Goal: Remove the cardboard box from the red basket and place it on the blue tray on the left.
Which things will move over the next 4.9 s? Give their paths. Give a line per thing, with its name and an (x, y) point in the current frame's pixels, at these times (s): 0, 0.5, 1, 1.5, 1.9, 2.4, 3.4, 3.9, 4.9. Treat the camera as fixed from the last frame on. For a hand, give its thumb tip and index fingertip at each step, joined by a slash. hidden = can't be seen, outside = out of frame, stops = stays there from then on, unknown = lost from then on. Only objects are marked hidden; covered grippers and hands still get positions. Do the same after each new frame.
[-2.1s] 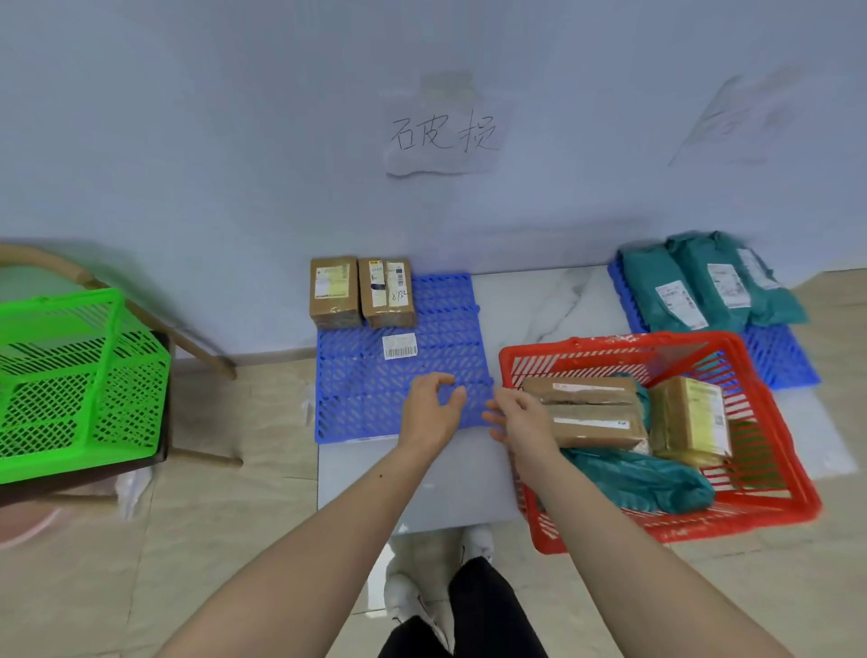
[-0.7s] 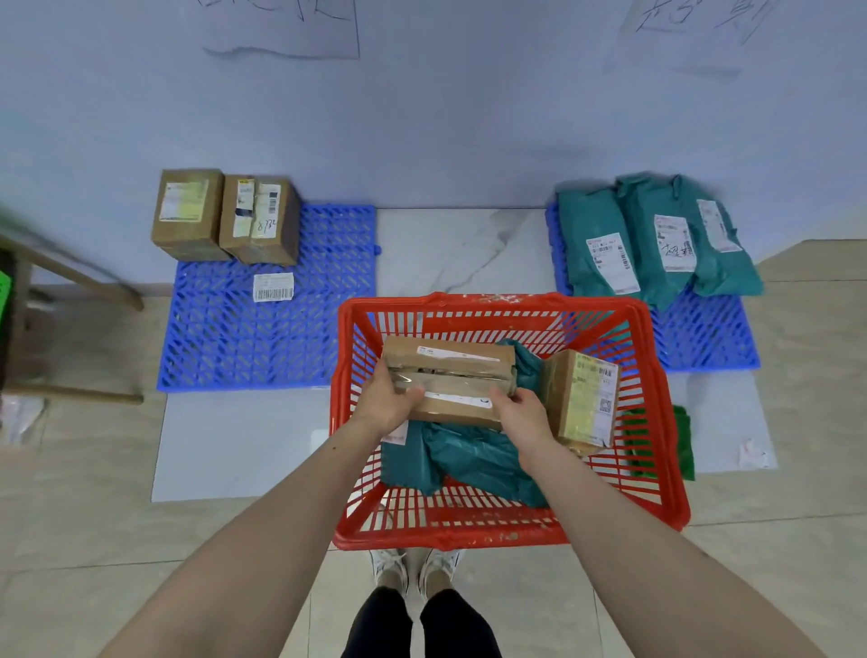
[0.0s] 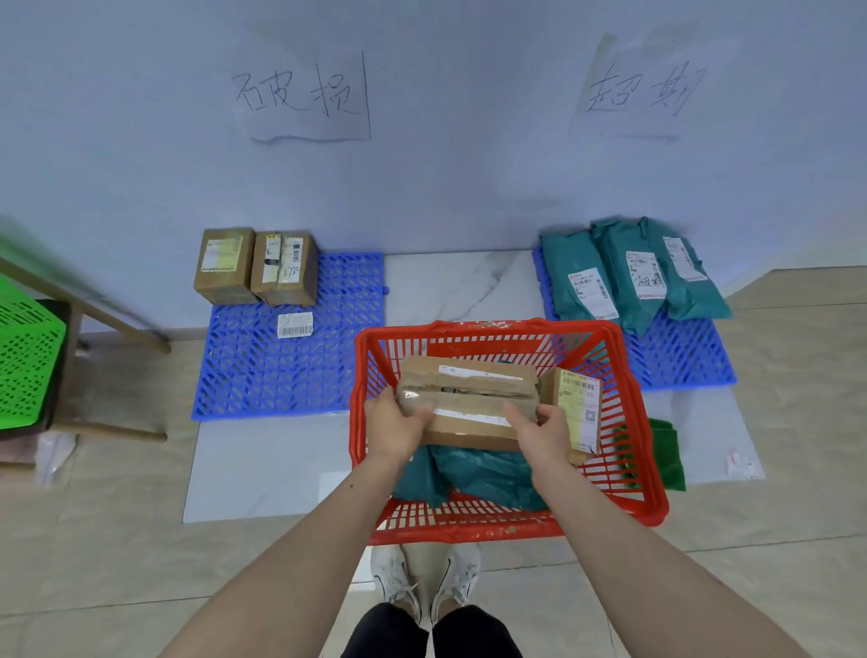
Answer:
large taped cardboard box: (467, 400) (470, 351) (470, 354) (465, 364) (473, 347) (470, 348) (383, 309) (325, 260) (340, 274)
left hand: (430, 404)/(413, 393) (432, 348)/(402, 316) (422, 327)/(378, 297) (428, 308)/(377, 291) (468, 380)/(437, 345) (464, 381)/(431, 344) (370, 333)/(350, 321) (302, 262)/(296, 263) (326, 287)/(310, 259)
right hand: (507, 404)/(529, 408) (519, 368)/(543, 377) (513, 362)/(540, 364) (500, 383)/(496, 383) (500, 367)/(498, 369) (495, 370)/(495, 372) (418, 310)/(413, 332) (344, 260)/(348, 284) (354, 283)/(355, 288)

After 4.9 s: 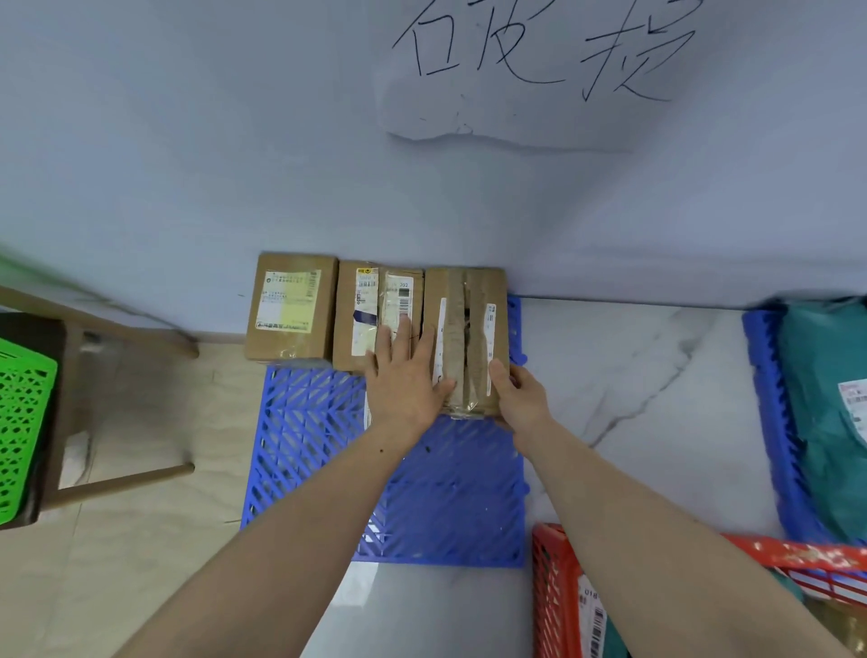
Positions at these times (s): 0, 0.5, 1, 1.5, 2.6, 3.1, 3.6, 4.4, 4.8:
small box with yellow label: (840, 624) (840, 624) (840, 624) (840, 624) outside outside outside outside outside
left hand: (451, 370)/(426, 318) (447, 376)/(415, 325) (522, 453)/(489, 402) outside/(785, 646) outside outside outside outside outside
right hand: (491, 362)/(488, 366) (498, 358)/(513, 366) (597, 447)/(584, 504) outside outside outside outside outside outside

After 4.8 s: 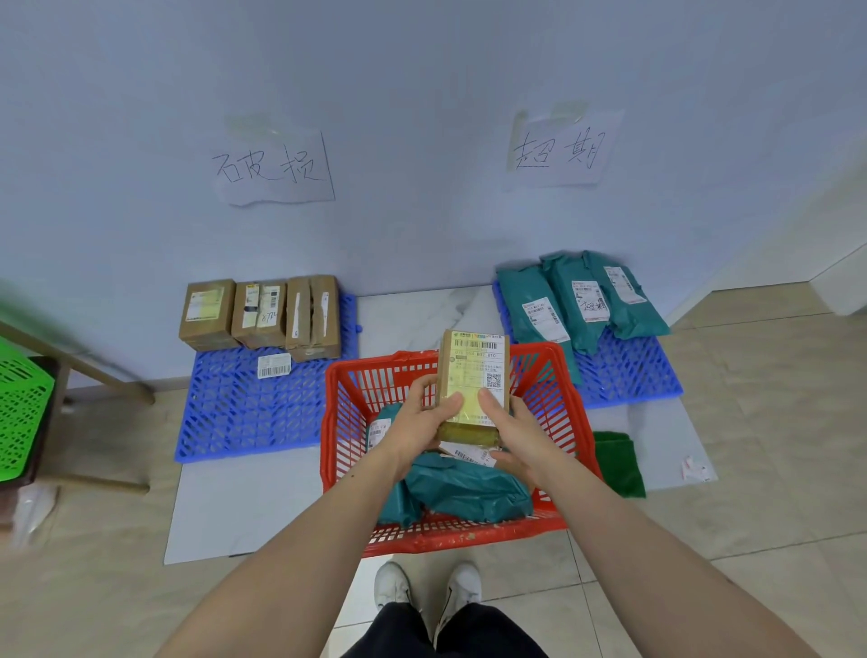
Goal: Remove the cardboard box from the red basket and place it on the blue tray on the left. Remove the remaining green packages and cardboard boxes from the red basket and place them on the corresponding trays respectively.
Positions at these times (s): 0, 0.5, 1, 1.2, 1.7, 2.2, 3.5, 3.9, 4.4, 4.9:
small box with yellow label: (474, 384) (431, 394) (289, 393) (220, 395) (180, 358) (231, 299) (243, 294) stops
left hand: (462, 395)/(450, 378) (422, 404)/(406, 390) (266, 406)/(263, 395) (194, 406)/(194, 394) (158, 363)/(156, 359) (214, 302)/(215, 309) (213, 304)/(213, 312) (252, 335)/(256, 342) (371, 390)/(366, 407) (405, 444)/(403, 459)
right hand: (476, 388)/(486, 390) (437, 398)/(445, 398) (289, 395)/(306, 397) (218, 390)/(245, 404) (177, 356)/(209, 374) (226, 301)/(253, 318) (241, 313)/(241, 324) (295, 353)/(291, 366) (442, 404)/(440, 417) (447, 457)/(467, 446)

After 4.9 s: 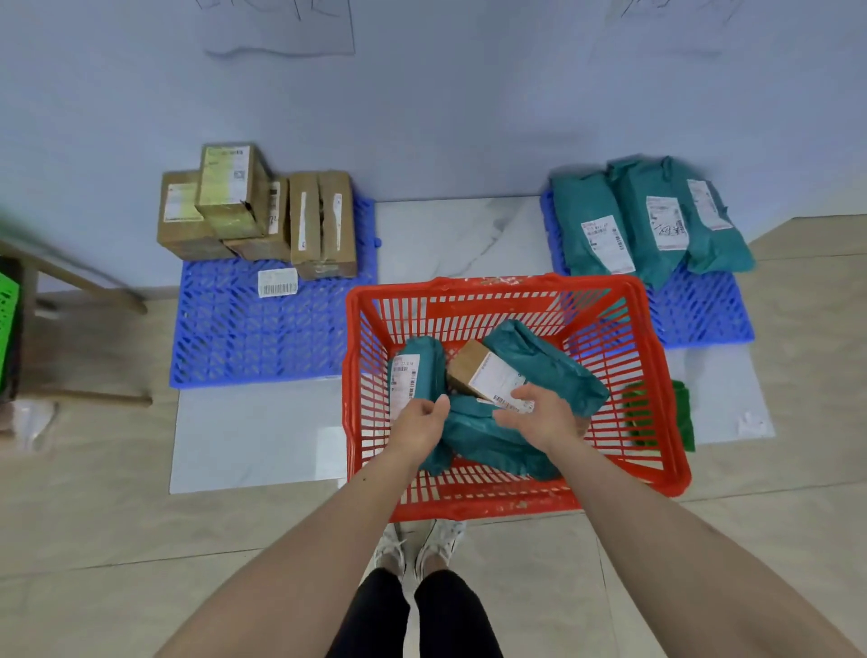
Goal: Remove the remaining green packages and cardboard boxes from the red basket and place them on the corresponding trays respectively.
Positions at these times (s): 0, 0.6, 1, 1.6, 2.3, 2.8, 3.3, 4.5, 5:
green mailer package: (494, 437) (492, 431) (494, 403) (489, 334) (498, 367) (489, 369) (561, 371) (716, 232) (633, 201)
left hand: (443, 392)/(439, 407) (463, 403)/(455, 418) (492, 367)/(464, 400) (479, 330)/(475, 329) (475, 308)/(477, 308) (484, 346)/(472, 317) (559, 350)/(545, 322) (723, 224)/(671, 220) (637, 191)/(596, 185)
right hand: (493, 409)/(513, 395) (500, 413)/(508, 423) (507, 388)/(507, 390) (484, 389)/(501, 381) (513, 333)/(531, 314) (503, 335)/(519, 320) (582, 342)/(592, 336) (729, 226)/(724, 227) (645, 193)/(652, 184)

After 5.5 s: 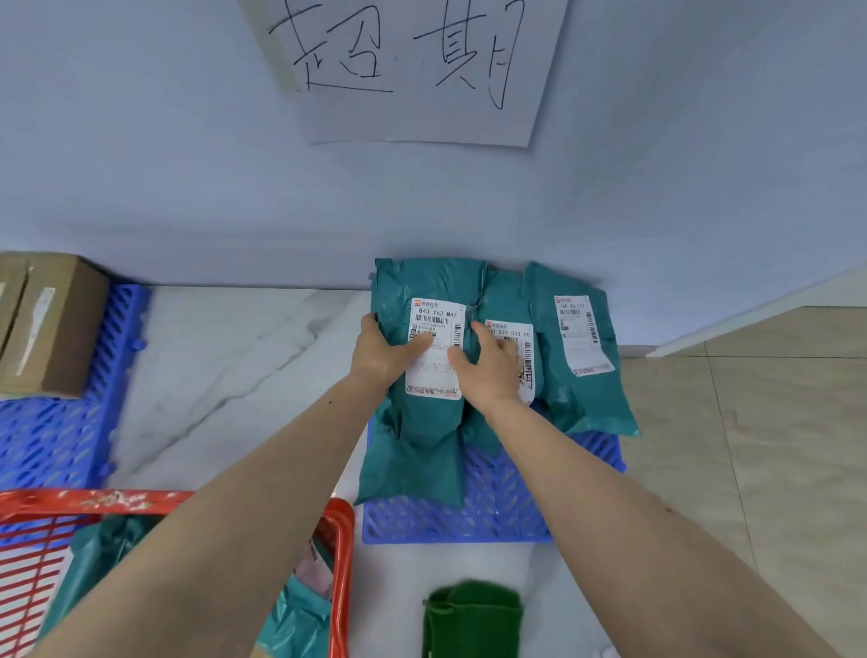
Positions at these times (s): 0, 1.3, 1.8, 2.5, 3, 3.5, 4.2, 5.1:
green mailer package: (298, 610) (298, 610) (257, 598) (235, 594) outside outside outside (339, 587)
left hand: (430, 334)/(388, 318) (58, 564)/(74, 582) (187, 591)/(199, 589) (229, 584)/(232, 592) outside/(157, 651) outside outside (315, 643)/(311, 528)
right hand: (452, 344)/(474, 319) (211, 573)/(230, 552) (258, 591)/(275, 554) (237, 623)/(243, 578) outside outside outside/(226, 640) (379, 583)/(413, 539)

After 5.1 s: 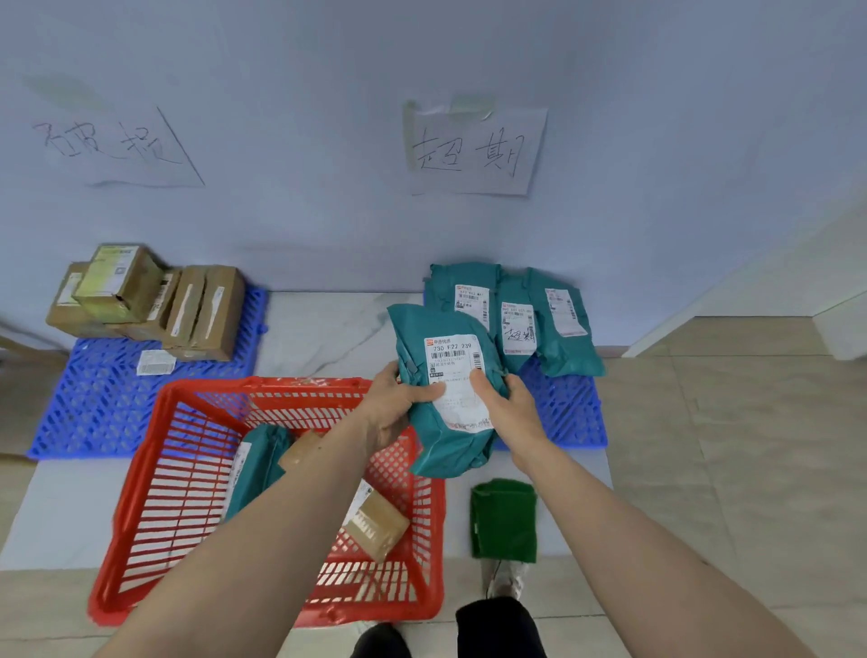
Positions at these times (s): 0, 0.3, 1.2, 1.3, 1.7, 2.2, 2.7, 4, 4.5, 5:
green mailer package: (450, 388) (516, 354) (513, 311) stops
long narrow box with white label: (349, 499) (349, 499) (349, 499) (349, 499) (349, 499) (349, 499) (349, 499) (334, 490) (332, 482) (317, 489)
left hand: (448, 394)/(432, 368) (514, 357)/(495, 344) (506, 313)/(466, 286) (506, 314)/(466, 288) (508, 310)/(464, 288) (500, 315)/(469, 310) (488, 378)/(469, 379) (298, 477)/(297, 485) (291, 472)/(303, 484) (284, 466)/(273, 482)
right hand: (473, 372)/(481, 371) (534, 338)/(537, 340) (520, 304)/(542, 303) (519, 305)/(539, 304) (522, 304)/(546, 303) (542, 306)/(555, 305) (509, 356)/(508, 351) (322, 504)/(368, 457) (318, 511)/(351, 468) (294, 519)/(332, 468)

